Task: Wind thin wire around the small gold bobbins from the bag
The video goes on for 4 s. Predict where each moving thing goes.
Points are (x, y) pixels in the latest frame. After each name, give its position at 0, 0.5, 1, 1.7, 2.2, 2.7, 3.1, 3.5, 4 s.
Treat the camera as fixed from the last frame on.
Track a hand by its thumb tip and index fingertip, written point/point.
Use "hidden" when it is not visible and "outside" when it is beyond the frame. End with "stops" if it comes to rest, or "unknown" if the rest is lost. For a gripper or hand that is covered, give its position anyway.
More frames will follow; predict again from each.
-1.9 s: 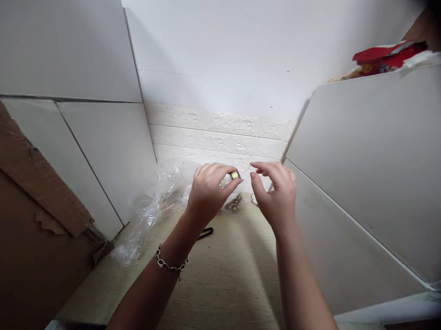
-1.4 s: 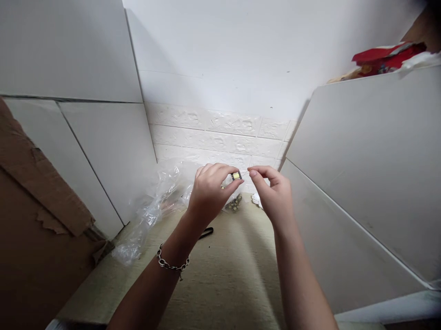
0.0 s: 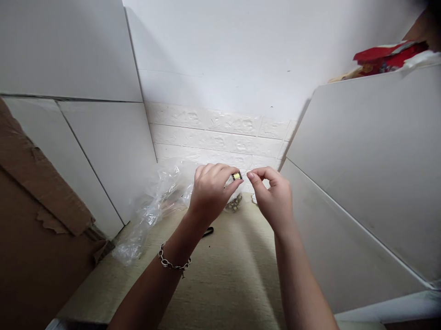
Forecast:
left hand: (242, 180)/(238, 175) (245, 181)/(241, 176) (243, 180)/(240, 175) (247, 179)/(242, 171) (246, 176)/(244, 171) (243, 175)/(243, 172) (245, 174)/(247, 174) (245, 175)/(248, 174) (236, 177)/(239, 174)

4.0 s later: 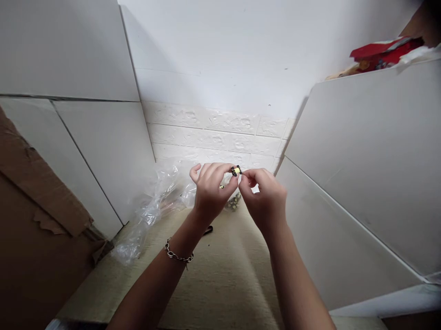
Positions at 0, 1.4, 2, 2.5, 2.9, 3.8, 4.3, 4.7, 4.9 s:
small gold bobbin: (236, 171) (233, 180) (239, 178) (237, 175) (237, 175) (234, 171) (238, 174) (234, 176) (232, 177)
left hand: (234, 175)/(236, 172) (235, 182)/(236, 186) (237, 178)/(241, 183) (236, 175)/(236, 180) (236, 174)/(236, 180) (231, 175)/(234, 173) (232, 180)/(238, 173) (231, 181)/(234, 180) (232, 181)/(233, 183)

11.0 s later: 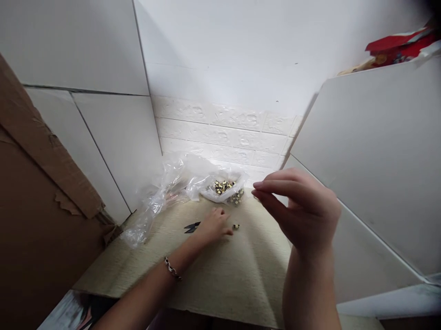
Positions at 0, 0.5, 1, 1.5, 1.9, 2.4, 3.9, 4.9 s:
black thread snips: (194, 226) (210, 218) (172, 264) (179, 265) (194, 271) (184, 291) (205, 276) (201, 274)
left hand: (231, 233)/(229, 221) (219, 214)/(217, 217) (155, 282)/(151, 258) (176, 290)/(171, 261) (197, 296)/(194, 278) (169, 318)/(209, 294) (210, 303)/(211, 267) (204, 295)/(207, 267)
right hand: (256, 192)/(255, 192) (241, 197)/(237, 188) (204, 268)/(197, 234) (206, 277)/(208, 269) (209, 295)/(211, 258) (233, 264)/(228, 256) (228, 281)/(219, 272) (227, 283)/(216, 272)

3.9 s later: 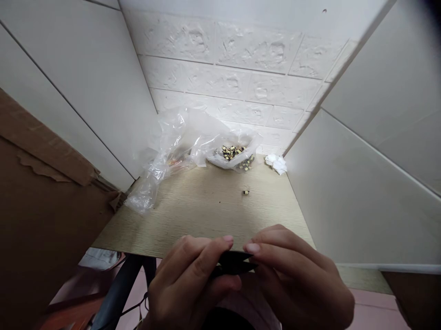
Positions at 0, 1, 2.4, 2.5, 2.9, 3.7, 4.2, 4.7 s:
black thread snips: (231, 262) (226, 260) (224, 265) (224, 265) (224, 266) (222, 269) (221, 274) (223, 271)
left hand: (231, 278)/(230, 240) (223, 268)/(225, 241) (222, 273)/(223, 248) (223, 275)/(225, 249) (222, 277)/(224, 251) (223, 278)/(224, 252) (225, 288)/(221, 250) (225, 283)/(224, 253)
right hand: (255, 258)/(247, 252) (253, 259)/(243, 253) (251, 261)/(240, 258) (250, 261)/(240, 258) (249, 266)/(241, 260) (247, 264)/(241, 255) (248, 268)/(242, 259) (246, 270)/(241, 262)

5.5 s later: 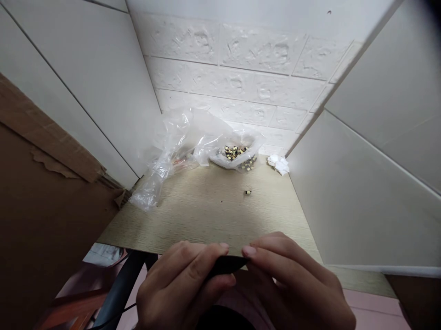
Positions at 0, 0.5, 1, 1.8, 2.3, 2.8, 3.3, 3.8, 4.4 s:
black thread snips: (226, 266) (205, 271) (211, 279) (216, 264) (216, 245) (215, 241) (230, 256) (230, 246) (226, 244)
left hand: (228, 273)/(229, 250) (204, 292)/(214, 254) (235, 261)/(234, 264) (226, 256)/(231, 252) (220, 243)/(225, 234) (219, 235)/(223, 228) (229, 247)/(234, 235) (218, 243)/(230, 232) (218, 241)/(226, 235)
right hand: (252, 264)/(245, 254) (254, 257)/(251, 254) (243, 270)/(241, 253) (245, 268)/(234, 249) (234, 255)/(225, 241) (240, 238)/(233, 232) (243, 241)/(235, 236) (241, 245)/(232, 248) (235, 249)/(228, 253)

